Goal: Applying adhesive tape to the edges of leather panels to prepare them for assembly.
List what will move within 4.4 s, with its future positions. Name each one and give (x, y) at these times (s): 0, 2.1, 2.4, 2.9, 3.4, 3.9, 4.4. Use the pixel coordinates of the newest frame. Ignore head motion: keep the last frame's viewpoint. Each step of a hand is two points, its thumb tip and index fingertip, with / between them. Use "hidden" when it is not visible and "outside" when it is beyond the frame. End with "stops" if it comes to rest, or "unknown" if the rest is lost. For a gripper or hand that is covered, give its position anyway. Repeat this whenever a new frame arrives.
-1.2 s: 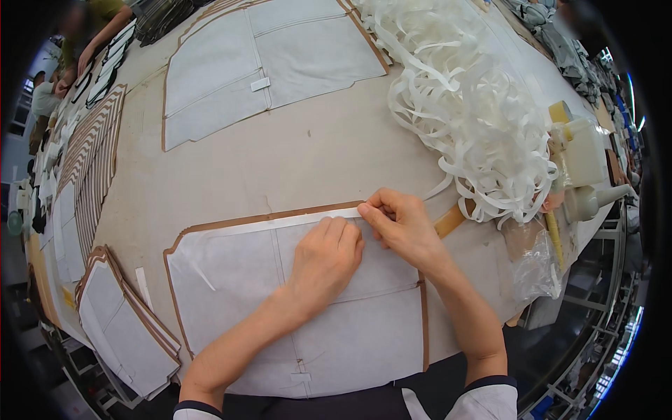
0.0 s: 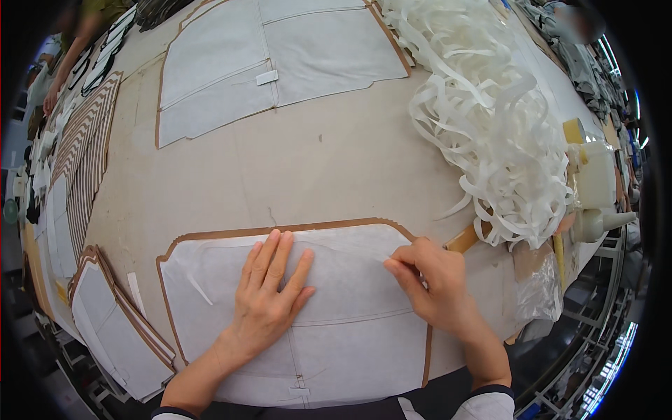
left hand: (305, 288)/(307, 253) (375, 303)/(387, 247) (384, 306)/(398, 252) (381, 303)/(399, 255) (360, 305)/(373, 269) (212, 257)/(207, 249) (179, 247)/(183, 246)
right hand: (387, 265)/(396, 262) (412, 245)/(418, 250) (412, 245)/(418, 252) (439, 259)/(437, 252) (426, 268)/(421, 248) (275, 254)/(253, 246) (281, 259)/(254, 243)

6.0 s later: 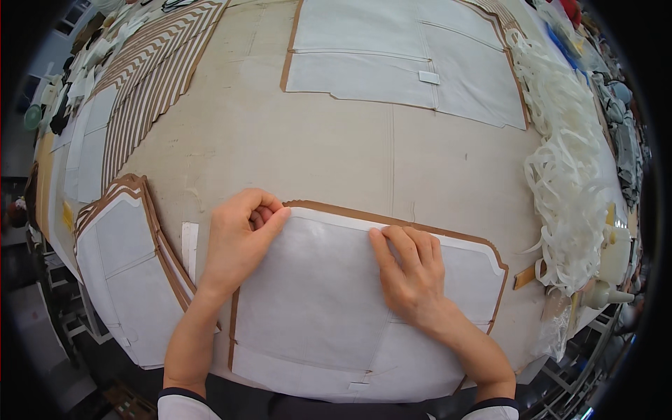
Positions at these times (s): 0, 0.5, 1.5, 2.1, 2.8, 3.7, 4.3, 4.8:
white adhesive tape strip: (385, 228) (395, 231) (393, 230) (392, 229) (380, 232) (391, 229) (404, 225) (397, 224)
left hand: (283, 212)/(276, 212) (284, 210)/(277, 212) (269, 222)/(268, 223) (262, 228)/(260, 226) (305, 255)/(298, 248) (279, 245)/(275, 239) (264, 221)/(258, 226) (265, 224)/(257, 227)
right hand: (389, 258)/(379, 231) (344, 253)/(333, 220) (329, 242)/(312, 211) (327, 239)/(304, 211) (304, 200)/(310, 197) (549, 270)/(543, 281) (323, 243)/(296, 223) (310, 243)/(288, 220)

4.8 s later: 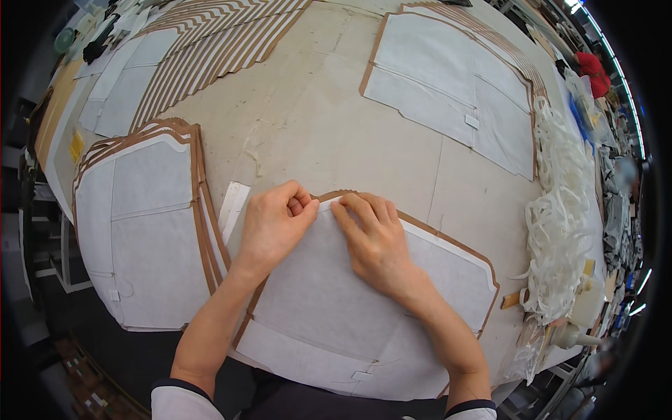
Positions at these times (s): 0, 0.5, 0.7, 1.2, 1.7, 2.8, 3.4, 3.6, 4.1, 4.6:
white-lined brown leather panel: (365, 299) (365, 299) (365, 299) (365, 299) (366, 302) (130, 234) stops
white adhesive tape strip: (420, 233) (420, 231) (421, 229) (110, 159) stops
white-lined brown leather panel: (462, 88) (462, 88) (462, 88) (462, 88) (462, 88) (462, 88) (474, 80) (493, 47) hidden (384, 293)
left hand: (315, 204)/(305, 206) (295, 229)/(303, 211) (296, 228)/(307, 206) (277, 260)/(274, 229) (272, 271)/(266, 259) (99, 200)/(97, 192) (419, 128)/(420, 112) (440, 130)/(433, 97) (387, 82)/(416, 109) (311, 184)/(315, 173)
right hand: (352, 231)/(342, 205) (339, 236)/(330, 207) (336, 235)/(327, 204) (427, 275)/(434, 250) (476, 342)/(472, 333) (404, 150)/(406, 147) (455, 117)/(454, 109) (521, 59)/(516, 55) unknown

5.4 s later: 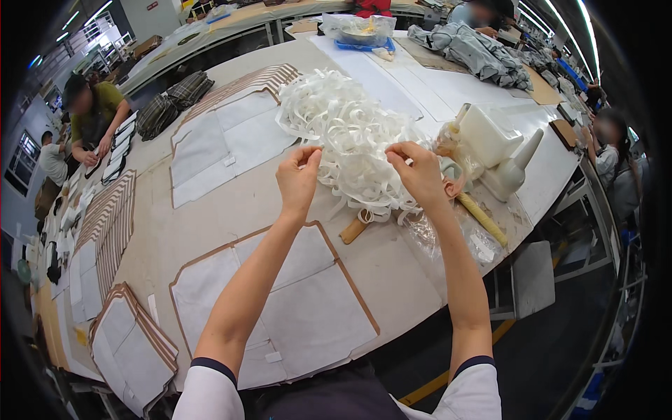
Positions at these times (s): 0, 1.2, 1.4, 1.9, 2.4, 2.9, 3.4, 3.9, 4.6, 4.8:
white adhesive tape strip: hidden (309, 135) (310, 155) (306, 172) (189, 229) (156, 290) (222, 308) (226, 305) (210, 319) (232, 317)
left hand: (320, 153)/(321, 149) (311, 144)/(307, 125) (305, 155)/(297, 146) (262, 155)/(263, 156) (161, 219)/(163, 210) (110, 258)/(113, 240) (141, 288)/(129, 278) (215, 319)/(228, 313) (205, 306)/(218, 309) (228, 315)/(238, 314)
right hand: (391, 157)/(390, 155) (373, 164)/(376, 152) (338, 180)/(330, 166) (347, 177)/(345, 162) (361, 169)/(353, 161) (251, 234)/(242, 208) (229, 319)/(222, 316) (239, 334)/(222, 310) (300, 341)/(279, 319) (247, 316)/(218, 298)

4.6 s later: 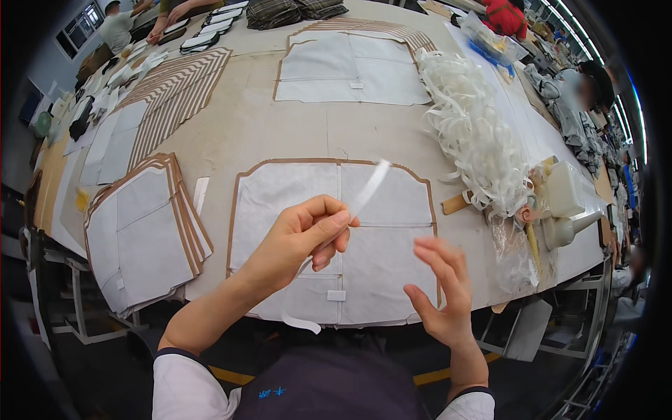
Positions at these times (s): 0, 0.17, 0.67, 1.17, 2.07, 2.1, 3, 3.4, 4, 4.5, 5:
white adhesive tape strip: (336, 226) (360, 235) (342, 197) (340, 187) (339, 188) (339, 188) (338, 186) stops
left hand: (342, 208)/(351, 219) (363, 229)/(365, 233) (325, 180)/(323, 192) (320, 172)/(312, 176) (322, 170)/(314, 177) (322, 171)/(314, 177) (317, 175)/(310, 170) (335, 207)/(340, 180) (337, 207)/(345, 177) (338, 205)/(349, 174) (385, 212)/(395, 185)
right hand: (408, 284)/(411, 254) (370, 238)/(364, 206) (360, 180)/(360, 192) (355, 171)/(362, 178) (353, 171)/(364, 178) (354, 171)/(364, 178) (357, 172)/(364, 177) (370, 173)/(376, 178) (401, 175)/(406, 181) (400, 174)/(406, 180) (406, 177)/(411, 183)

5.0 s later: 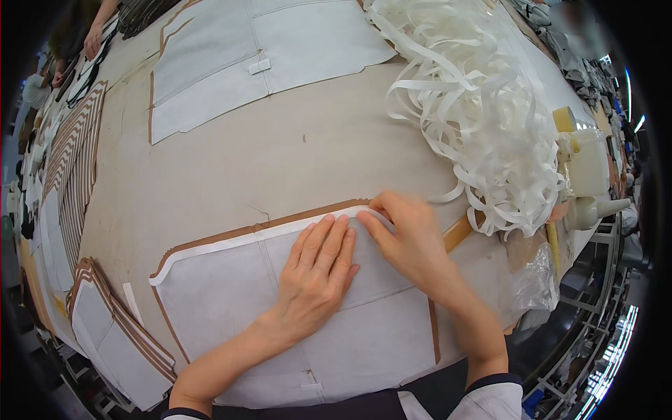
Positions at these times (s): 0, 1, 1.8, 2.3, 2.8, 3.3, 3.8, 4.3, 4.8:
white adhesive tape strip: (271, 232) (271, 230) (274, 226) (274, 222) (274, 222) (262, 222) (273, 218) (256, 240) (280, 214)
left hand: (347, 266)/(352, 232) (361, 267)/(372, 228) (377, 272)/(380, 223) (392, 268)/(391, 220) (326, 282)/(320, 248) (185, 261)/(174, 243) (174, 272)/(167, 263) (171, 304)/(162, 285) (209, 255)/(215, 253)
right hand: (368, 212)/(379, 217) (395, 223)/(401, 224) (405, 223)/(410, 226) (417, 220)/(419, 218) (415, 240)/(409, 221) (255, 256)/(237, 250) (221, 303)/(197, 285) (211, 299)/(200, 284) (225, 301)/(201, 291)

